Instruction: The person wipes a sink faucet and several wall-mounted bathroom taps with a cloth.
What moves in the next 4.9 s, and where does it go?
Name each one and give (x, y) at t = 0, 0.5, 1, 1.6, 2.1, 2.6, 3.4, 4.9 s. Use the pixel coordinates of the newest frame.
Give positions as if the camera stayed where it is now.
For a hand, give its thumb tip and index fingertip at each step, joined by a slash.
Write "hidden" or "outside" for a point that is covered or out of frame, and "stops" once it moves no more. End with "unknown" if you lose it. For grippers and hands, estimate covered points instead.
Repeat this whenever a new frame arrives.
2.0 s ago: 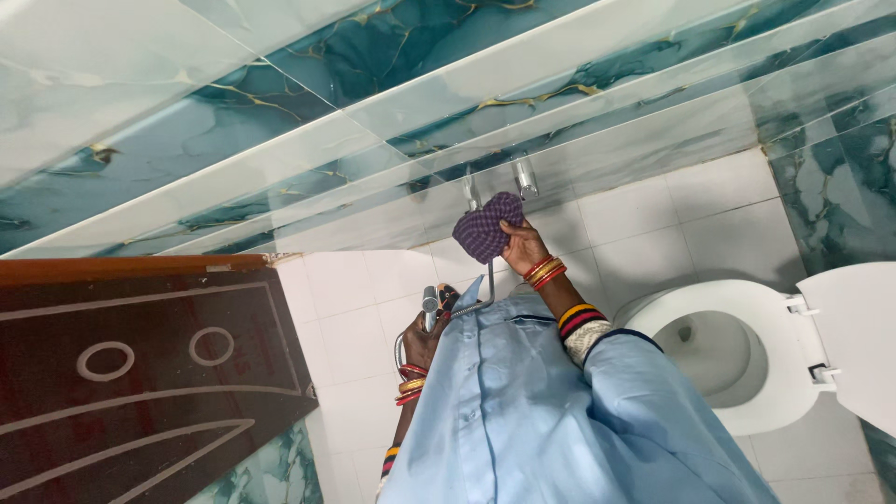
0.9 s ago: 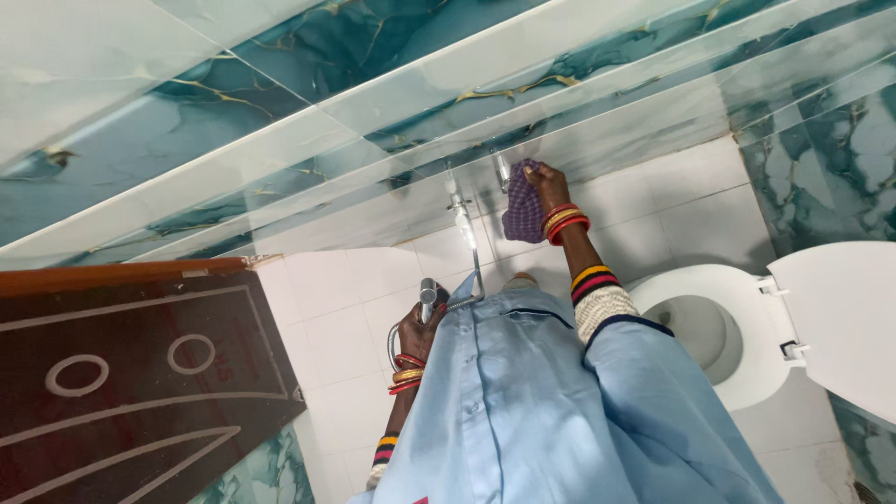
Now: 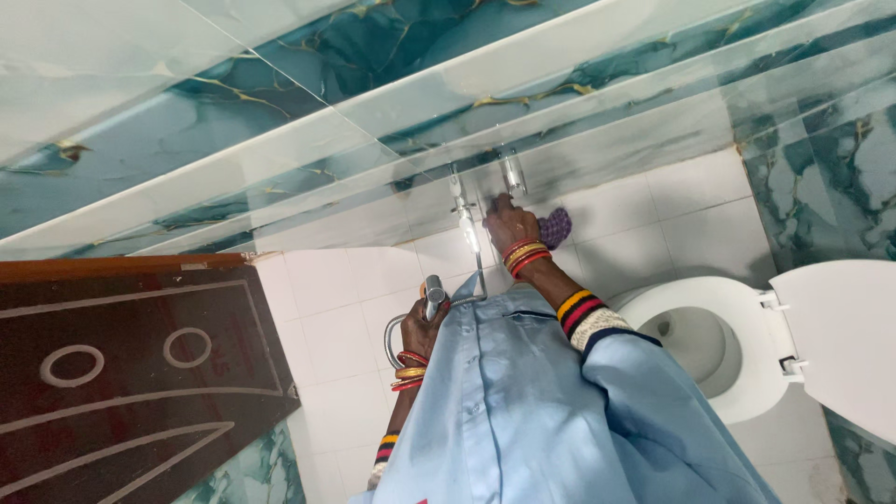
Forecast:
purple checked cloth: (553, 227) (563, 297) (569, 311) (569, 312) (568, 311) (571, 313) (542, 284) (462, 236)
chrome handheld bidet sprayer: (434, 291) (450, 282) (483, 233) (523, 179) (495, 184) (515, 187) stops
left hand: (447, 303)/(437, 302) (456, 296)/(449, 285) (512, 251)/(498, 236) (548, 191)/(529, 182) (514, 196)/(513, 179) (522, 198)/(513, 176) (411, 283)/(414, 273) (305, 230)/(307, 226)
right hand: (496, 221)/(498, 212) (555, 277)/(559, 277) (564, 297)/(570, 294) (568, 300)/(573, 297) (567, 299)/(572, 297) (567, 299)/(575, 298) (575, 272)/(556, 259) (464, 262)/(457, 237)

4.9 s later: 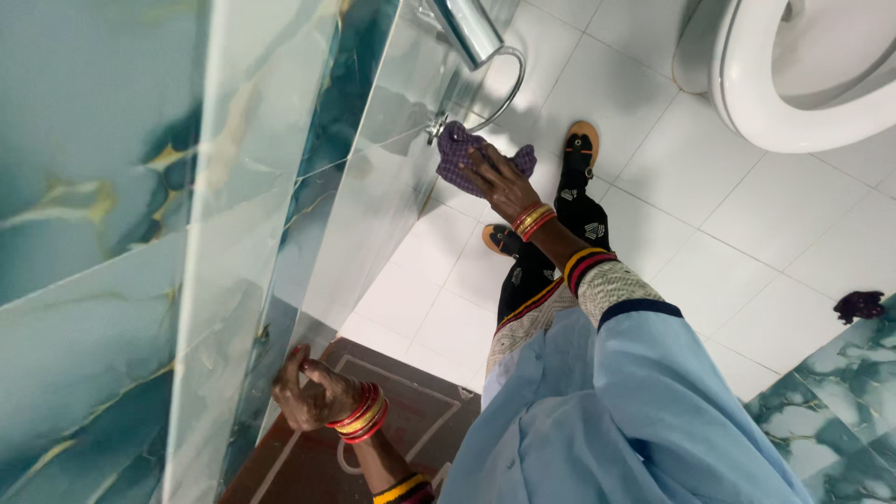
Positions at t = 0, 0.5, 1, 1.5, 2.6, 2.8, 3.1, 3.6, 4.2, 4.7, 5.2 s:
purple checked cloth: (469, 158) (454, 145) (514, 168) (465, 143) (520, 198) (518, 196) (474, 158) (493, 228) (473, 199) (518, 193) (467, 144)
left hand: (300, 362)/(298, 353) (306, 356)/(307, 352) (315, 359)/(306, 356) (310, 355)/(305, 351) (314, 350)/(309, 343) (311, 348)/(307, 344) (310, 347)/(314, 346) (318, 346)/(317, 350) (315, 347)/(310, 341) (318, 347)/(313, 346) (317, 348)/(302, 348)
right hand: (499, 181)/(466, 165) (481, 173)/(440, 141) (511, 200)/(509, 173) (489, 177)/(466, 126) (513, 221)/(513, 192) (512, 199)/(522, 177) (479, 182)/(478, 135) (490, 231)/(508, 199) (468, 177)/(466, 174) (510, 183)/(526, 175) (463, 150)/(461, 133)

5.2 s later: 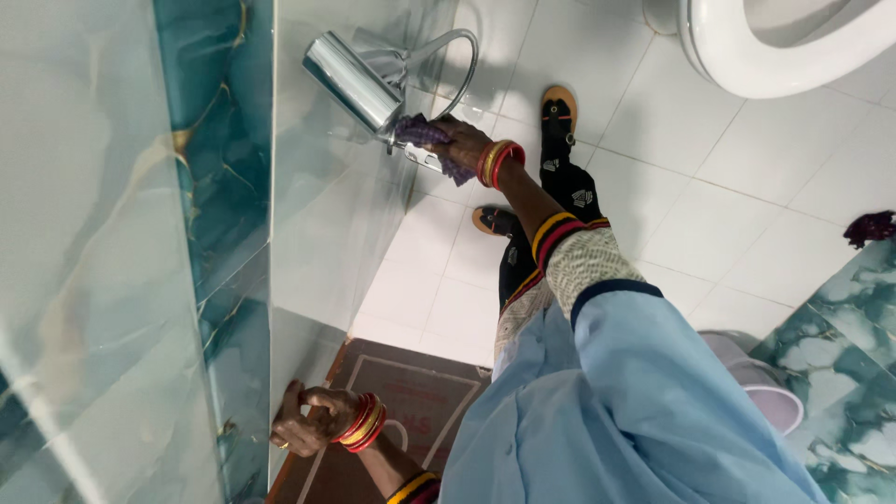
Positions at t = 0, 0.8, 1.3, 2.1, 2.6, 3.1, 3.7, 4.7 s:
purple checked cloth: (431, 141) (449, 184) (490, 155) (491, 181) (390, 180) (439, 204) (397, 191) (417, 121)
left hand: (304, 396)/(293, 394) (304, 393)/(305, 384) (308, 392)/(297, 388) (311, 391)/(304, 381) (307, 388)/(308, 385) (309, 390)/(304, 381) (313, 390)/(302, 395) (318, 375)/(306, 371)
right hand: (428, 149)/(424, 131) (486, 143)/(451, 145) (483, 166)/(494, 162) (464, 150)/(469, 174) (391, 154)/(395, 165) (428, 182)/(438, 183) (393, 164)/(397, 161) (444, 130)/(431, 112)

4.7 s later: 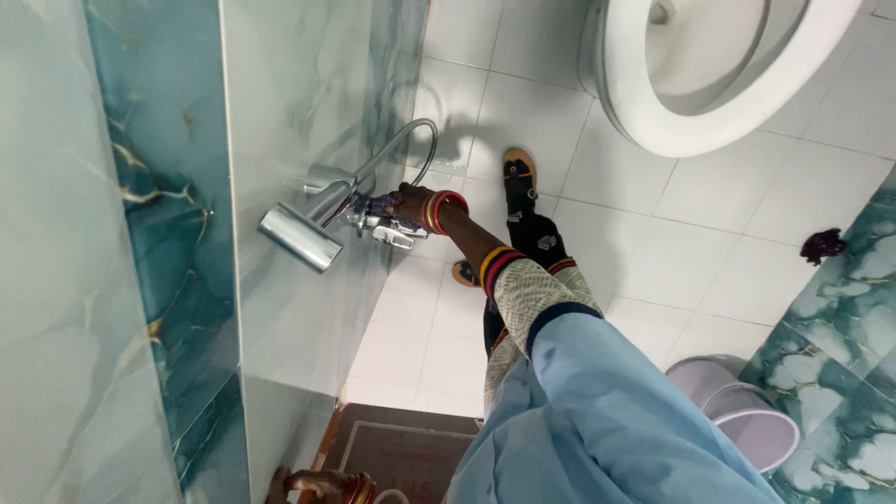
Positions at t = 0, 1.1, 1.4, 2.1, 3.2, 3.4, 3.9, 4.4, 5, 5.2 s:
purple checked cloth: (382, 206) (702, 503) outside outside outside outside outside outside outside outside
right hand: (408, 211)/(394, 196) (716, 500)/(700, 493) outside outside outside outside outside outside outside outside

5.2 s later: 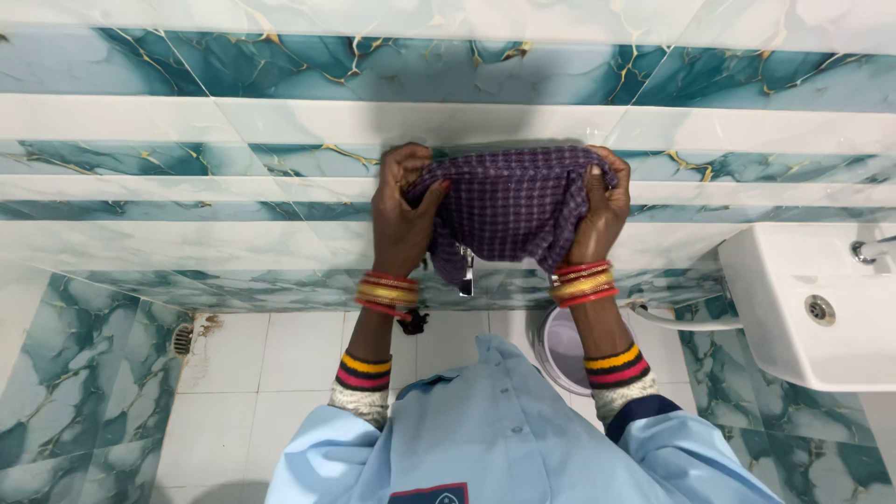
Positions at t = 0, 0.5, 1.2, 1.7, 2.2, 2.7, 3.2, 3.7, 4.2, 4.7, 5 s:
purple checked cloth: (511, 204) (475, 217) (457, 214) (469, 182) (472, 181) (476, 180) (469, 181) (476, 183) (475, 182) (466, 181) (475, 181)
left hand: (447, 190)/(433, 165) (455, 188)/(452, 176) (427, 214)/(433, 197) (458, 185)/(459, 161) (445, 195)/(446, 186) (449, 196)/(446, 184) (456, 183)/(443, 175) (447, 198)/(452, 196) (457, 189)/(447, 180) (454, 189)/(435, 167) (447, 195)/(444, 179)
right hand: (586, 171)/(582, 161) (490, 222)/(515, 167) (517, 187)/(510, 170) (506, 198)/(503, 186) (496, 187)/(492, 173) (493, 198)/(497, 184) (473, 214)/(482, 192) (495, 210)/(498, 191) (481, 217)/(507, 177) (483, 213)/(497, 191) (505, 200)/(510, 178)

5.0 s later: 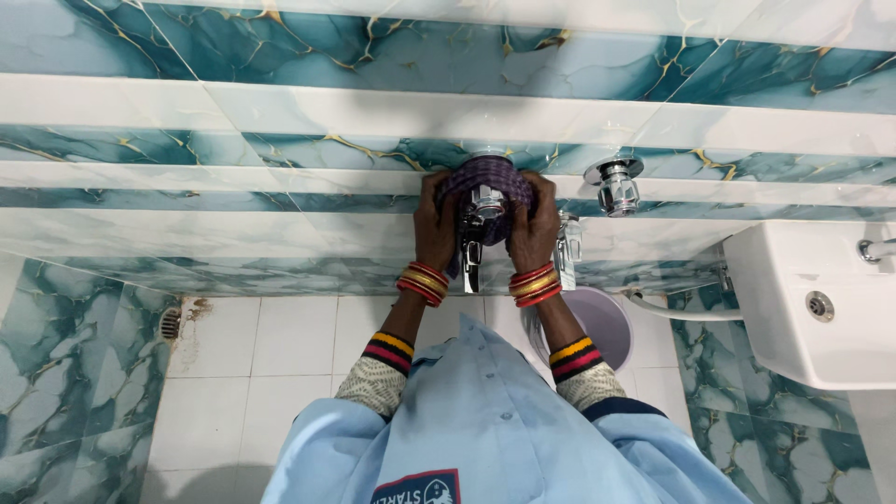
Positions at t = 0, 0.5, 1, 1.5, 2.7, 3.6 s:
purple checked cloth: (487, 179) (482, 185) (497, 189) (489, 191) (488, 222) (475, 262)
left hand: (457, 193)/(453, 176) (461, 196)/(449, 166) (466, 200)/(467, 167) (472, 212)/(479, 180) (461, 230)/(462, 211) (421, 276)/(414, 251)
right hand: (518, 200)/(525, 178) (522, 196)/(530, 183) (537, 220)/(547, 199) (497, 214)/(497, 196) (515, 225)/(515, 209) (522, 276)/(520, 249)

